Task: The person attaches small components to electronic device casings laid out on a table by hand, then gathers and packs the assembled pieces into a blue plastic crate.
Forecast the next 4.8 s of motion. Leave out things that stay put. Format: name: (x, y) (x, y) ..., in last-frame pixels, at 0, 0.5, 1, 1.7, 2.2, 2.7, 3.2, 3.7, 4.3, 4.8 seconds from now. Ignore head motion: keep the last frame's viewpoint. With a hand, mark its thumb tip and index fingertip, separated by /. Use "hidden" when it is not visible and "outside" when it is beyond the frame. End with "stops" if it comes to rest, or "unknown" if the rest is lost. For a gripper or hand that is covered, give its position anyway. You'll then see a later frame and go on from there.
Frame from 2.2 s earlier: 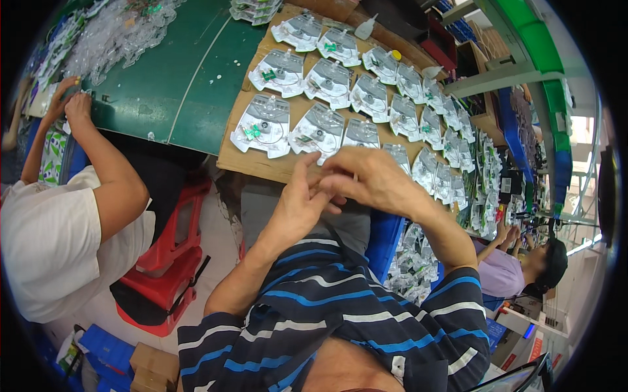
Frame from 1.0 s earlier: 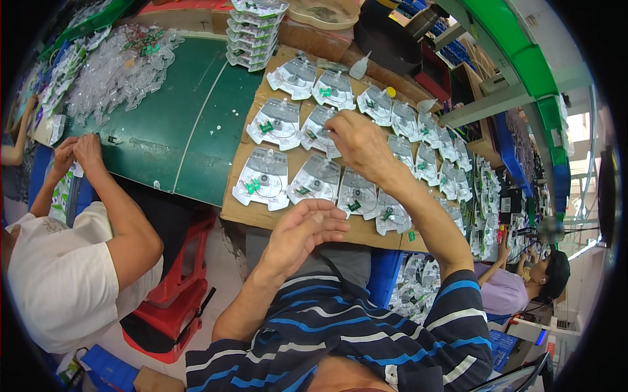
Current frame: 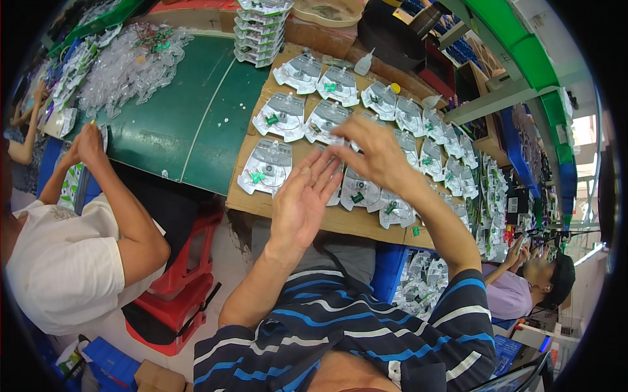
left hand: (307, 169)/(321, 153) (323, 154)/(335, 143) (343, 181)/(356, 173) (373, 218)/(383, 213) (388, 219)/(394, 215) (392, 239)/(400, 231) (361, 227)/(372, 217) (362, 228)/(373, 219) (378, 230)/(385, 224) (380, 232)/(387, 225)
right hand: (336, 153)/(335, 138) (352, 125)/(352, 120) (342, 95)/(347, 96) (437, 64)/(437, 64) (424, 69)/(422, 63) (391, 77)/(386, 75) (302, 78)/(301, 73) (320, 76)/(320, 70) (415, 80)/(419, 70) (424, 87)/(423, 76)

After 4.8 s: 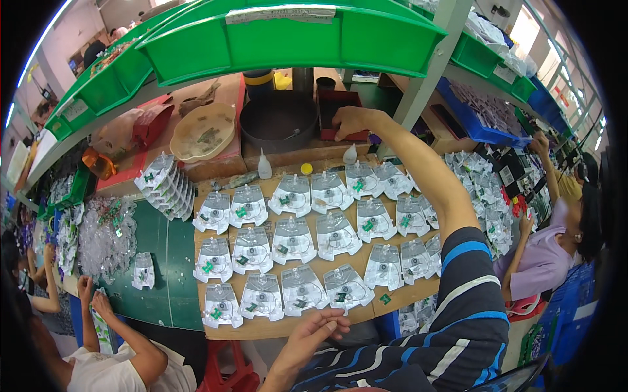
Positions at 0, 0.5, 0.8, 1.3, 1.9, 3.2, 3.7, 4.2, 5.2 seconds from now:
left hand: (333, 323)/(342, 312) (338, 322)/(347, 312) (343, 321)/(350, 311) (344, 321)/(351, 311) (337, 328)/(346, 313) (264, 345)/(269, 332) (291, 339)/(297, 329) (318, 329)/(323, 319) (317, 336)/(322, 325)
right hand: (338, 141)/(335, 126) (350, 142)/(344, 127) (350, 143)/(344, 133) (330, 137)/(322, 130) (325, 186)/(318, 184) (223, 265)/(217, 261) (320, 124)/(331, 110) (317, 139)/(321, 129) (327, 124)/(324, 120)

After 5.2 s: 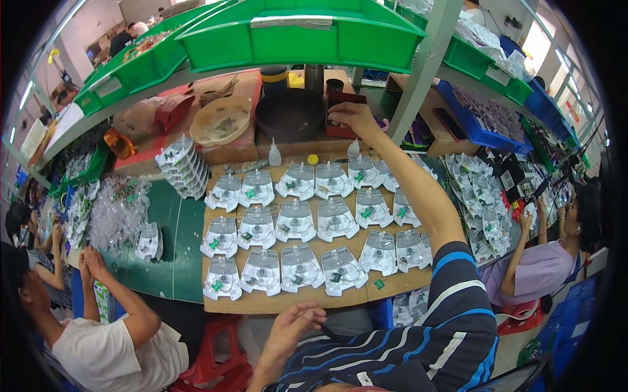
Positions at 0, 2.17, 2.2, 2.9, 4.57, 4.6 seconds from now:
white and grey casing with green circuit board: (222, 278) (280, 290) (286, 292) (372, 345) (391, 315) (391, 314)
white and grey casing with green circuit board: hidden hidden hidden (468, 301) (467, 277) (466, 277)
left hand: (309, 312)/(316, 303) (233, 299)/(233, 288) (219, 286)/(218, 278) (190, 229)/(193, 235) (376, 316)/(374, 319) (376, 314)/(374, 317)
right hand: (332, 118)/(330, 114) (302, 298)/(304, 277) (309, 300)/(312, 278) (378, 359)/(386, 350) (455, 282)/(453, 280) (455, 281)/(453, 279)

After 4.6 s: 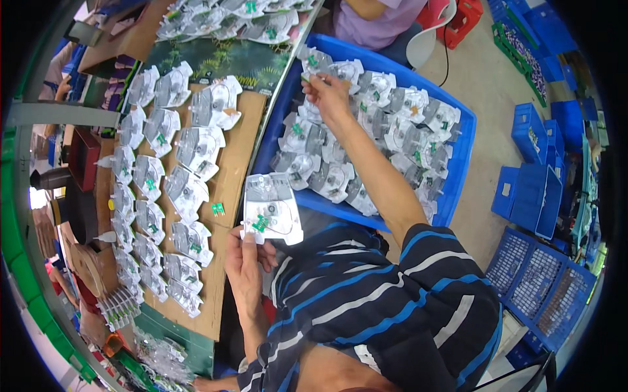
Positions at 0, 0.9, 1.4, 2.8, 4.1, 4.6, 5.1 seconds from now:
white and grey casing with green circuit board: (271, 207) (268, 220) (273, 221) (362, 157) stops
white and grey casing with dark circuit board: (185, 297) (185, 297) (185, 297) (185, 297) (185, 300) (267, 222) (428, 192)
white and grey casing with orange circuit board: (216, 103) (216, 103) (216, 103) (216, 103) (405, 176) (394, 168) (394, 168)
white and grey casing with green circuit board: (314, 62) (318, 58) (338, 128) (315, 142) stops
left hand: (249, 236)/(257, 235) (247, 248)/(256, 245) (251, 249)/(258, 245) (347, 224)/(347, 211) (191, 318)/(198, 317) (265, 261)/(263, 251) (409, 252)/(406, 241)
right hand: (313, 77)/(313, 76) (322, 66)/(316, 70) (357, 140)/(359, 125) (380, 145)/(382, 139) (430, 162)/(427, 157) (390, 207)/(392, 189) (447, 186)/(445, 182)

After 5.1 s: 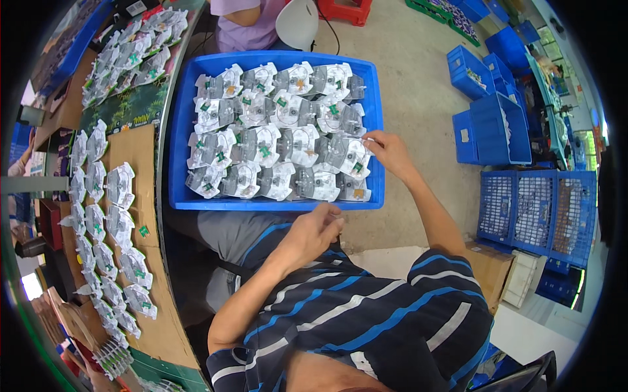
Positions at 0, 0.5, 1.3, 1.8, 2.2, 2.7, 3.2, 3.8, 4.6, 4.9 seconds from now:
white and grey casing with dark circuit board: (347, 155) (340, 135) hidden hidden hidden hidden hidden hidden hidden hidden
white and grey casing with green circuit board: (139, 301) (139, 301) (143, 296) (156, 306) (170, 297) (225, 199) (241, 178) (246, 172) (241, 177) (241, 177)
white and grey plastic casing: (120, 225) (120, 225) (120, 225) (120, 225) (120, 225) (120, 225) (120, 225) (120, 225) (155, 194) (257, 188)
white and grey plastic casing: (120, 185) (120, 185) (129, 176) (189, 187) (207, 183) hidden hidden hidden (205, 181) (205, 181)
left hand: (338, 220)/(335, 212) (240, 257)/(241, 244) (156, 310)/(160, 307) (166, 325)/(169, 319) (168, 322)/(171, 315) (193, 188)/(191, 186) (218, 179)/(213, 174) (241, 184)/(237, 181) (152, 296)/(146, 292) (147, 285)/(142, 286)
right hand: (367, 141)/(365, 138) (347, 118)/(348, 105) (138, 150)/(144, 145) (186, 164)/(182, 169) (208, 182)/(202, 189) (209, 188)/(188, 176) (244, 164)/(233, 151) (212, 164)/(200, 153) (162, 160)/(165, 156) (263, 156)/(254, 155)

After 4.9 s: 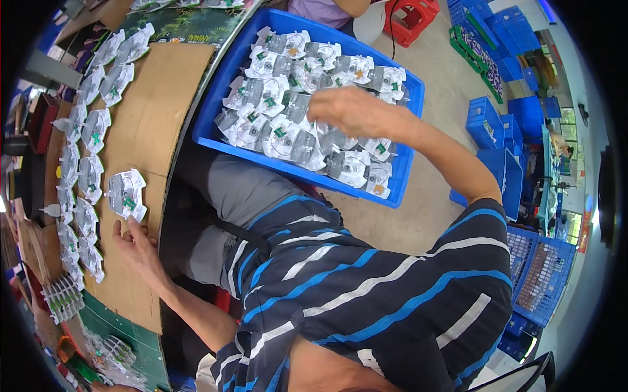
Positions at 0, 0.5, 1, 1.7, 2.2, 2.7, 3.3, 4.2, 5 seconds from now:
white and grey casing with green circuit board: (127, 194) (124, 195) (286, 153) (361, 165) (366, 164) hidden hidden hidden hidden
white and grey plastic casing: (312, 145) (307, 149) (340, 149) (340, 149) hidden hidden hidden hidden hidden
white and grey casing with green circuit board: (134, 44) (134, 44) (134, 44) (134, 44) (134, 44) (134, 44) (151, 45) (273, 32) (278, 18)
white and grey casing with green circuit board: (91, 260) (91, 260) (91, 260) (91, 260) (91, 260) (91, 260) (100, 259) (108, 189) (287, 45)
left hand: (130, 219)/(121, 220) (129, 219)/(125, 213) (239, 158)/(241, 142) (345, 174)/(343, 159) (344, 176)/(342, 160) (161, 205)/(152, 196) (103, 283)/(102, 279) (101, 227)/(93, 211) (263, 50)/(262, 33)
right hand: (323, 119)/(314, 115) (322, 162)/(312, 163) (324, 114)/(315, 92) (367, 159)/(362, 144) (369, 148)/(366, 133) (181, 86)/(181, 73) (171, 22)/(170, 21) (263, 42)/(265, 41) (281, 65)/(277, 72)

